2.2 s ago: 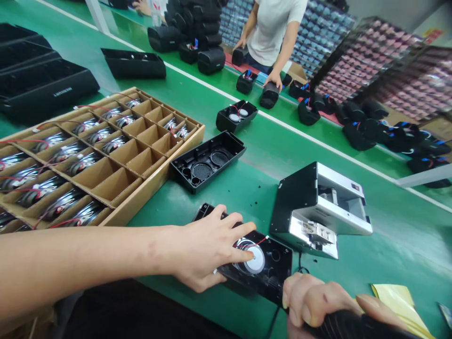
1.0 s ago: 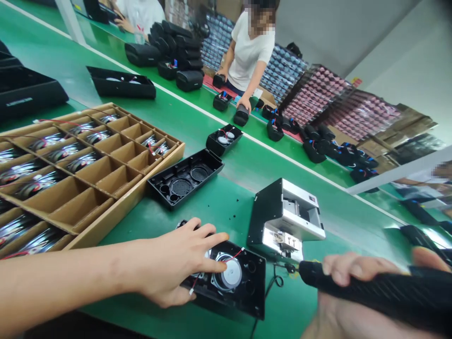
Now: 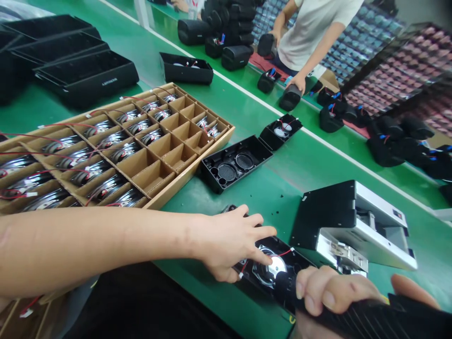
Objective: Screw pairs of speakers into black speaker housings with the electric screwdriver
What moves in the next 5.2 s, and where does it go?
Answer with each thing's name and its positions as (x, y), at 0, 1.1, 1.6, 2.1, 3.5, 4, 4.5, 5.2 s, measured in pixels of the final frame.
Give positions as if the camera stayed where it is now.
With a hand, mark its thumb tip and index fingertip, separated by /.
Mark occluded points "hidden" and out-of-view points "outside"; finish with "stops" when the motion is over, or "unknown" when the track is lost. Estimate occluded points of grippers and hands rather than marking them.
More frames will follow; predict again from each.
black electric screwdriver: (374, 320) (352, 327) (374, 325) outside hidden (364, 308) (356, 311) (344, 316)
black speaker housing: (267, 266) (270, 265) (270, 259) (267, 266) (265, 263) stops
left hand: (238, 276)/(271, 263) (245, 278)/(269, 264) (245, 290)/(268, 265) (234, 235)/(249, 254) (222, 279)/(252, 250) (222, 272)/(253, 249) stops
right hand: (425, 328)/(355, 317) (391, 318)/(314, 322) (369, 303)/(314, 312) unknown

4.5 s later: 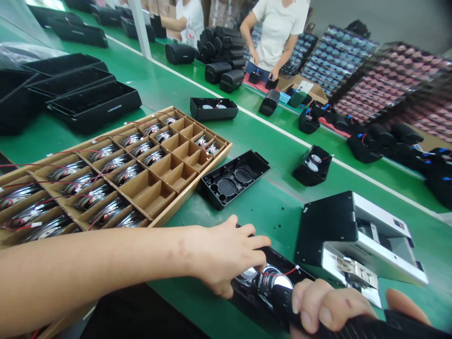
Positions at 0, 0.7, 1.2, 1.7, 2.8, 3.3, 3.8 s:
black electric screwdriver: outside outside outside outside outside outside (365, 290)
black speaker housing: (267, 280) (270, 282) (270, 280) (269, 287) (268, 283) (268, 288) (248, 277)
left hand: (228, 297)/(257, 269) (227, 297)/(255, 271) (228, 301)/(255, 272) (221, 300)/(254, 271) (208, 278)/(254, 267) (212, 288)/(258, 265) (216, 285)/(257, 268)

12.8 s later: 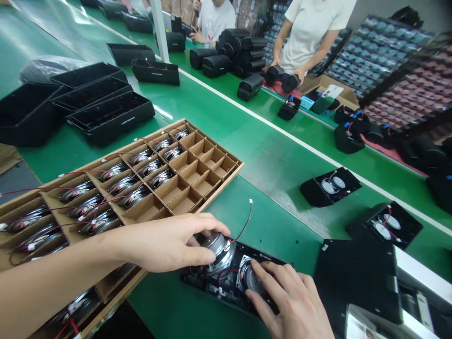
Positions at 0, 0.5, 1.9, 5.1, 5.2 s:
black speaker housing: (237, 276) (237, 276) (237, 276) (255, 309) (255, 308)
round silver speaker with red wire: (218, 251) (218, 252) (219, 262) hidden (263, 306)
round silver speaker with red wire: (252, 276) (252, 276) (251, 277) outside outside
left hand: (213, 256)/(229, 235) (214, 258)/(230, 235) (208, 271)/(229, 252) (237, 317)/(290, 329) (234, 313)/(285, 325)
right hand: (252, 288)/(253, 263) (253, 286)/(252, 262) (249, 276)/(249, 285) unknown

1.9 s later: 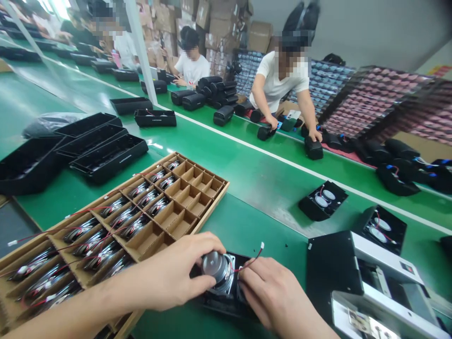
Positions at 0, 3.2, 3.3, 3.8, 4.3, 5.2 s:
black speaker housing: (230, 287) (255, 315) stops
round silver speaker with red wire: (216, 269) hidden (259, 308) stops
round silver speaker with red wire: (247, 282) (285, 335) stops
left hand: (208, 281)/(225, 261) (241, 328)/(287, 326) (238, 326)/(283, 323) (241, 335)/(279, 324) outside/(278, 323) outside/(277, 321)

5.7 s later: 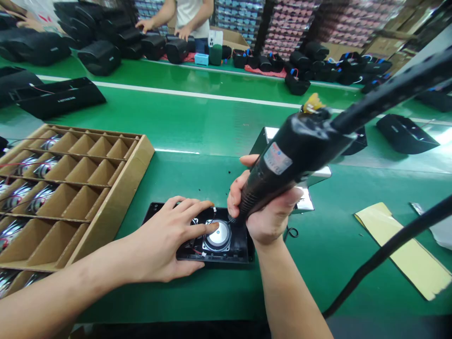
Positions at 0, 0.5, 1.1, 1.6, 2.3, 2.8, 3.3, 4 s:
black electric screwdriver: (279, 168) (255, 179) outside outside outside outside (276, 191) (235, 169)
black speaker housing: (201, 234) (200, 237) (199, 237) (206, 236) stops
left hand: (198, 258)/(218, 230) (197, 258)/(220, 230) (172, 260)/(212, 240) (189, 260)/(221, 242) (178, 262)/(221, 238) (166, 268)/(220, 238) (181, 270)/(216, 239) (187, 272)/(217, 238)
right hand: (303, 187)/(244, 163) (274, 205)/(226, 179) unknown

